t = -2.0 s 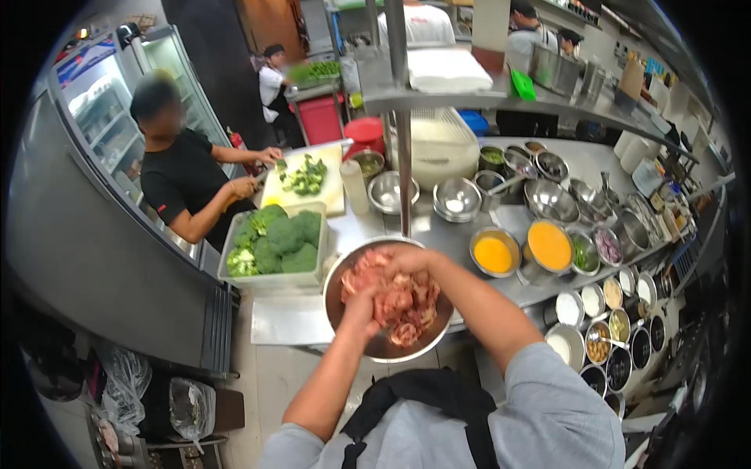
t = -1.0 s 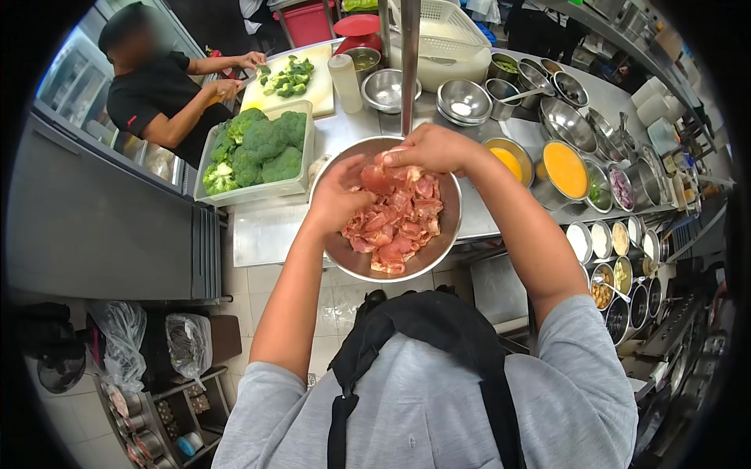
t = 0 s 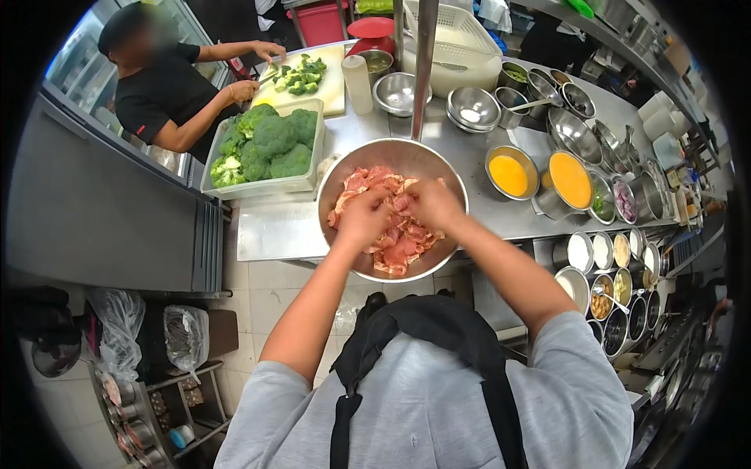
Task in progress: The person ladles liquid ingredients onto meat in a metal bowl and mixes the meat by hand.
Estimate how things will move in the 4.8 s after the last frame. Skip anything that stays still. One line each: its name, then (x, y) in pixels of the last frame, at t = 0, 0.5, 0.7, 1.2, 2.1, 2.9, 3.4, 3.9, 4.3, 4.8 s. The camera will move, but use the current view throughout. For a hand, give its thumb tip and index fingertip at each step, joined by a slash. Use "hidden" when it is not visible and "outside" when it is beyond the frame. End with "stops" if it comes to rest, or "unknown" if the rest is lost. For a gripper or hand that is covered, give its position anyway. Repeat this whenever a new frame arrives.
pile of raw meat slices: (388, 219) (393, 217) (392, 215) (391, 214) (385, 212) (391, 202) (396, 208) (394, 213) stops
left hand: (388, 205)/(386, 196) (356, 172)/(348, 163) (356, 198)/(343, 198) (378, 173)/(392, 179) (378, 192)/(381, 188) (371, 180)/(390, 175) (356, 158)/(367, 165) (394, 187)/(392, 191) (382, 183)/(370, 170) (365, 189)/(382, 191)
right hand: (412, 205)/(408, 195) (422, 209)/(418, 206) (423, 235)/(425, 233) (392, 179)/(379, 190) (403, 216)/(406, 197) (386, 173)/(381, 170) (422, 180)/(421, 180) (404, 186)/(380, 195) (403, 190)/(405, 194) (380, 186)/(381, 187)

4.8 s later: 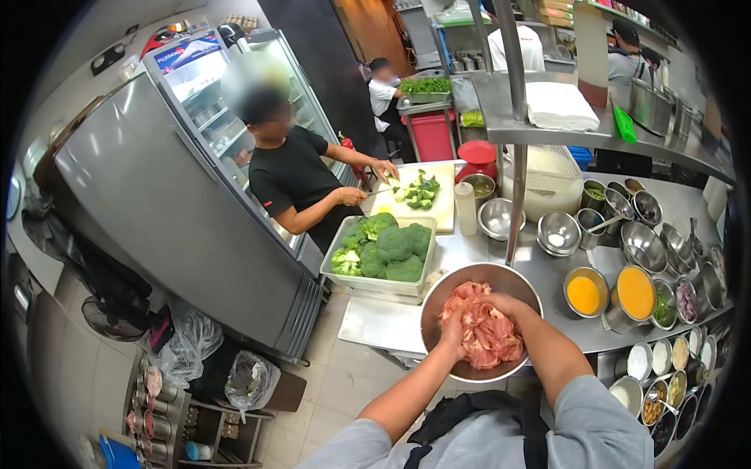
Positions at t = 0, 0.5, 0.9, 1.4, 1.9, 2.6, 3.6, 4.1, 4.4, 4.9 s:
pile of raw meat slices: (482, 326) (488, 324) (487, 323) (484, 328) (488, 319) (486, 321) (474, 327) (448, 334) (448, 337) (466, 333)
left hand: (463, 303)/(476, 306) (475, 290)/(482, 290) (478, 289)/(472, 279) (485, 317)/(490, 323) (487, 309)/(476, 277) (473, 338)/(456, 315) (476, 311)/(474, 298) (464, 306)/(476, 300) (461, 311)/(476, 310) (467, 321)/(457, 309)
right hand: (475, 301)/(475, 302) (486, 314)/(480, 302) (486, 292)/(491, 276) (488, 316)/(475, 323) (492, 298)/(492, 274) (480, 335)/(479, 315) (488, 322)/(489, 311) (471, 332)/(476, 324) (469, 333)/(471, 323) (508, 308)/(512, 300)

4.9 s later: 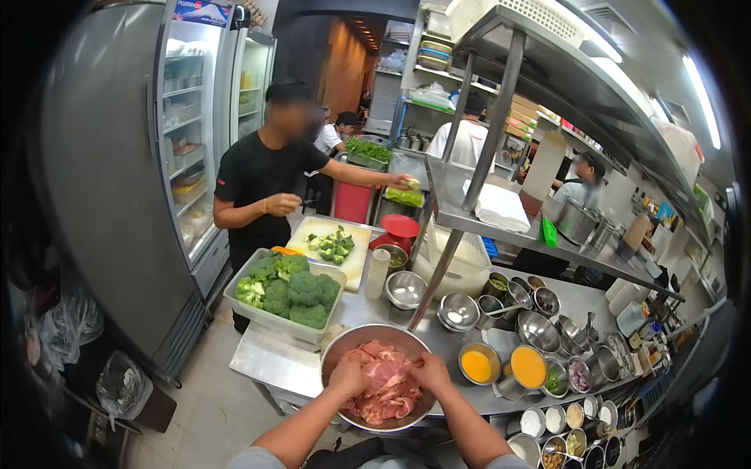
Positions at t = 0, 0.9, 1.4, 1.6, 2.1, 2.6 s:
pile of raw meat slices: (380, 381) (369, 378) (383, 379) (385, 377) (402, 381) (372, 410)
left hand: (373, 373)/(363, 361) (375, 401)/(364, 366) (381, 395)/(364, 381) (388, 397)/(368, 391) (385, 404)/(369, 398) outside/(277, 468)
right hand: (411, 367)/(414, 360) (402, 406)/(400, 399) (390, 396)/(401, 386) (386, 398)/(389, 392) (400, 408)/(398, 397) outside

